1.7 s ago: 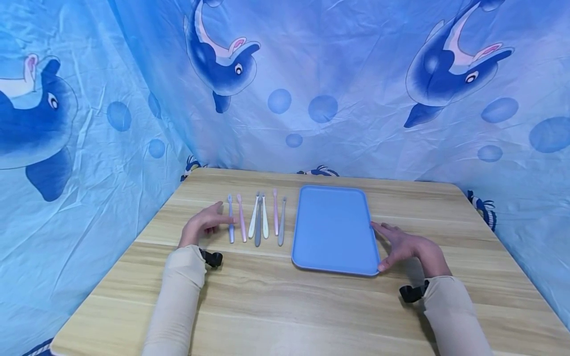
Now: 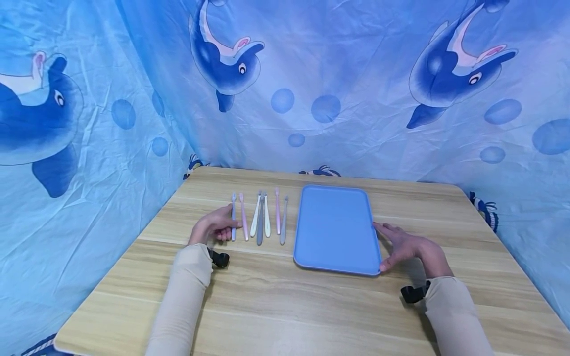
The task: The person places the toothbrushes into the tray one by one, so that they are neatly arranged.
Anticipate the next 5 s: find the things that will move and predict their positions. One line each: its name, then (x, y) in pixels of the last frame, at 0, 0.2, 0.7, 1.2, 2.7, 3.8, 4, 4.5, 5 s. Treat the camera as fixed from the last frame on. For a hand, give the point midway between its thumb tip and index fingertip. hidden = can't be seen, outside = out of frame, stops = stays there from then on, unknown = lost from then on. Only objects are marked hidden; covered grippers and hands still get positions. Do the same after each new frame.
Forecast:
light blue toothbrush: (234, 217) (234, 217) (233, 217) (233, 217) (241, 205) (264, 197) (268, 199) (280, 199) (293, 200)
left hand: (230, 215) (230, 215) (229, 215) (229, 214) (237, 202) (260, 195) (264, 196) (278, 196) (290, 197)

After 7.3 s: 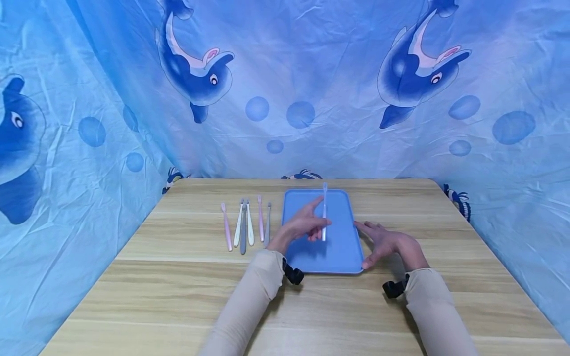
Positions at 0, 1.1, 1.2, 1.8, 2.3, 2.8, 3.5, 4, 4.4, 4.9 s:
light blue toothbrush: (324, 212) (343, 220) (345, 222) (349, 229) stops
left hand: (324, 209) (343, 217) (344, 219) (349, 228) (352, 233) (353, 234) (346, 226) (291, 200) (267, 193) (244, 192)

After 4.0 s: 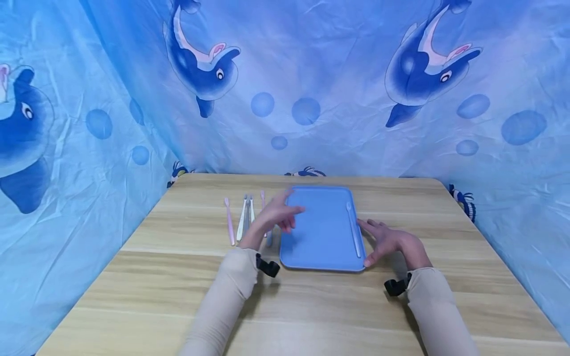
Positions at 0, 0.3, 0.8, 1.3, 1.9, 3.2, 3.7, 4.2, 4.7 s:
left hand: (297, 199) (272, 192) (248, 191) (236, 194) (228, 198) (222, 218) stops

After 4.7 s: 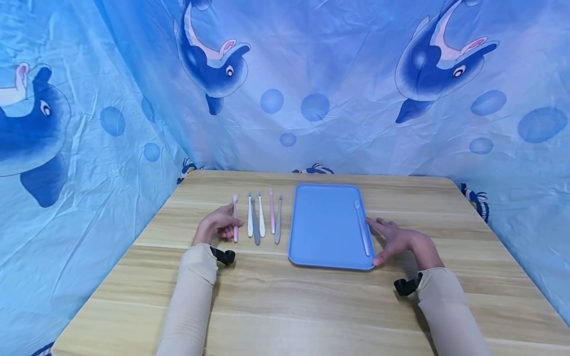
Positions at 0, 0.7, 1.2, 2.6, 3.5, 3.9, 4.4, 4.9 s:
pink toothbrush: (235, 219) (238, 210) (244, 204) (259, 197) (269, 199) (276, 200) (285, 201) (297, 202)
left hand: (231, 214) (233, 206) (239, 199) (254, 192) (264, 193) (273, 194) (282, 196) (293, 197)

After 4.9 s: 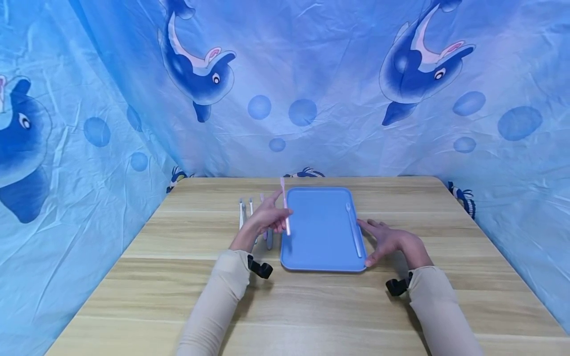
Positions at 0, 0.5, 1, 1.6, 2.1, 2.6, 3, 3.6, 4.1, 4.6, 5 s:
pink toothbrush: (286, 207) (295, 207) (305, 208) (316, 211) (327, 215) (337, 221) (343, 225) (348, 227) stops
left hand: (283, 201) (293, 201) (303, 202) (314, 204) (325, 209) (336, 215) (342, 220) (347, 222) stops

